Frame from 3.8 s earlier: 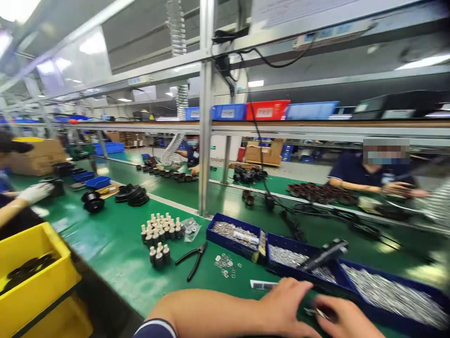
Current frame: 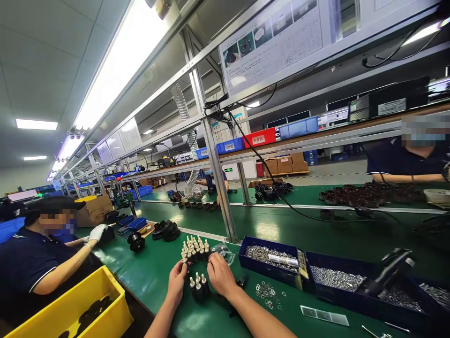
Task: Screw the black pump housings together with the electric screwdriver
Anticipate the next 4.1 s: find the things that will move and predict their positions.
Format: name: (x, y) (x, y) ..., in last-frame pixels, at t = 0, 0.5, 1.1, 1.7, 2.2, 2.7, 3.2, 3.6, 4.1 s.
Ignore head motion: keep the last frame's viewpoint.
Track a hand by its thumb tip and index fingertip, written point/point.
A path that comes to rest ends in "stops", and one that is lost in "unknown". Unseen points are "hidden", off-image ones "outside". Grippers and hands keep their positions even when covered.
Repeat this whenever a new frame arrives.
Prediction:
black rotor with white shaft: (184, 267) outside outside outside outside outside (232, 336) outside outside
small black ring: hidden (230, 305) (233, 311) (231, 322) (228, 325) (230, 333) (231, 316) (231, 323) (230, 326)
left hand: (188, 262)/(187, 259) outside/(225, 335) outside/(230, 332) outside outside outside/(222, 324) (232, 327)/(229, 325) (237, 331)/(230, 330) (236, 336)/(220, 322)
right hand: (207, 262)/(207, 267) (233, 306)/(231, 321) (235, 315)/(229, 312) (234, 334)/(228, 331) (231, 337)/(225, 337) (231, 334)/outside (235, 320)/(229, 317) (232, 318)/(229, 324) (232, 322)/(233, 322)

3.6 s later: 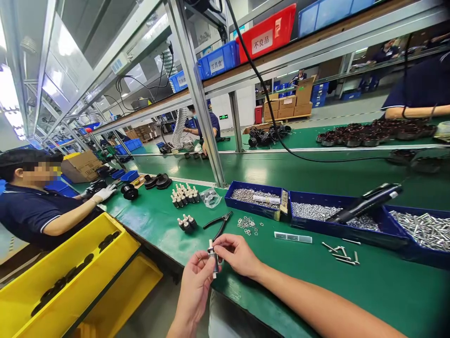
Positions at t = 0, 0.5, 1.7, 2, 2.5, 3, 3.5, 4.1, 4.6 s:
small black ring: (212, 251) (210, 253) (208, 247) (204, 253) (203, 250) (209, 254) (209, 257) (204, 255) (204, 255)
left hand: (215, 257)/(211, 254) (214, 260)/(203, 249) (209, 258)/(204, 245) (207, 275)/(198, 248) (204, 272)/(199, 249) (208, 263)/(210, 261) (209, 266)/(210, 263) (204, 279)/(198, 251) (206, 282)/(200, 254)
right hand: (212, 248)/(211, 250) (211, 251)/(214, 248) (209, 279)/(206, 246) (208, 289)/(203, 248) (204, 285)/(203, 248) (212, 253)/(206, 252) (211, 260)/(206, 256) (205, 292)/(202, 251) (206, 297)/(202, 254)

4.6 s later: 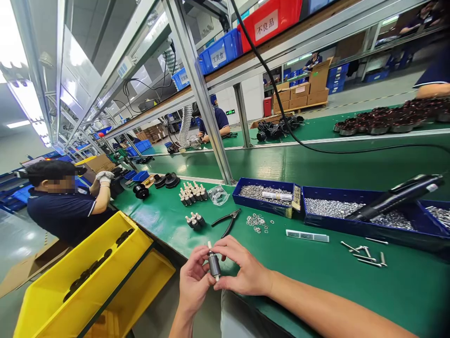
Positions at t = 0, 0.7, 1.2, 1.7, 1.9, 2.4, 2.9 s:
black rotor with white shaft: (214, 264) (214, 265) (213, 266) (212, 267) (212, 267) (212, 269) (190, 235)
left hand: (214, 280)/(208, 252) (215, 276)/(208, 255) (212, 276)/(201, 255) (212, 281)/(205, 255) (213, 279)/(205, 256) (211, 276)/(207, 258) (196, 237)/(183, 225)
right hand: (214, 295)/(209, 252) (215, 287)/(208, 258) (213, 288)/(208, 253) (211, 292)/(210, 254) (212, 287)/(209, 255) (213, 290)/(209, 261) (222, 277)/(209, 251)

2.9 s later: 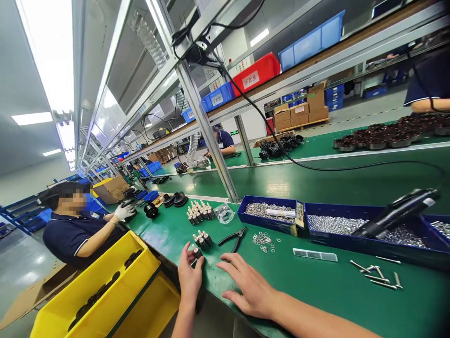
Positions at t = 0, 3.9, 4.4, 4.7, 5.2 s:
black pump housing: hidden (357, 284) (386, 301) stops
long silver screw: hidden hidden outside outside (447, 314)
right hand: (229, 299)/(216, 270) (408, 301)/(400, 296) outside outside outside/(419, 290)

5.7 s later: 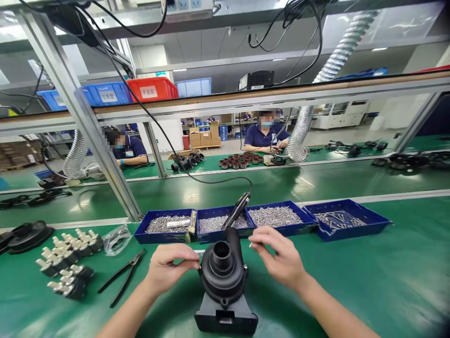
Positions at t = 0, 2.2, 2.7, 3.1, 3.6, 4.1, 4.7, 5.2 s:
black pump housing: (224, 275) hidden (202, 311) (237, 303) (224, 270) (225, 269) (223, 271) (221, 271)
black corded electric screwdriver: (236, 211) (236, 211) (236, 211) (236, 211) (225, 206) (265, 223) (247, 232) (237, 235)
long silver screw: hidden (227, 279) (223, 293) hidden hidden hidden hidden hidden
right hand: (254, 245)/(247, 243) (230, 279)/(228, 278) (241, 255)/(231, 245) (247, 191)/(251, 188) (218, 200)/(223, 201) (242, 203)/(246, 192) (213, 232)/(219, 215) (208, 233)/(213, 213)

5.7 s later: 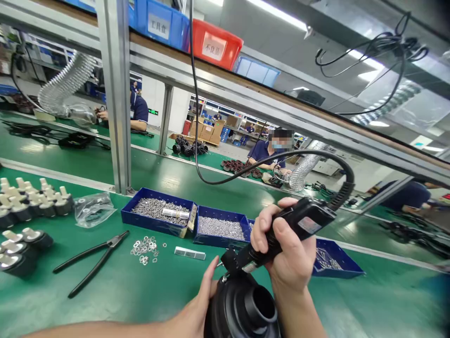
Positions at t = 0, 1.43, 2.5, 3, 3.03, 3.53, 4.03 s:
black pump housing: (243, 310) (237, 309) hidden hidden hidden (210, 283) (197, 277)
black corded electric screwdriver: (281, 235) (335, 265) (266, 276) (256, 258) (256, 257) (342, 242) (323, 230)
left hand: outside/(213, 256) outside/(211, 246) unknown
right hand: (275, 218)/(283, 206) (310, 249)/(321, 225) (230, 269)/(250, 249) (223, 299)/(254, 258) (222, 300)/(254, 259) (322, 239)/(328, 223) (302, 236)/(311, 226)

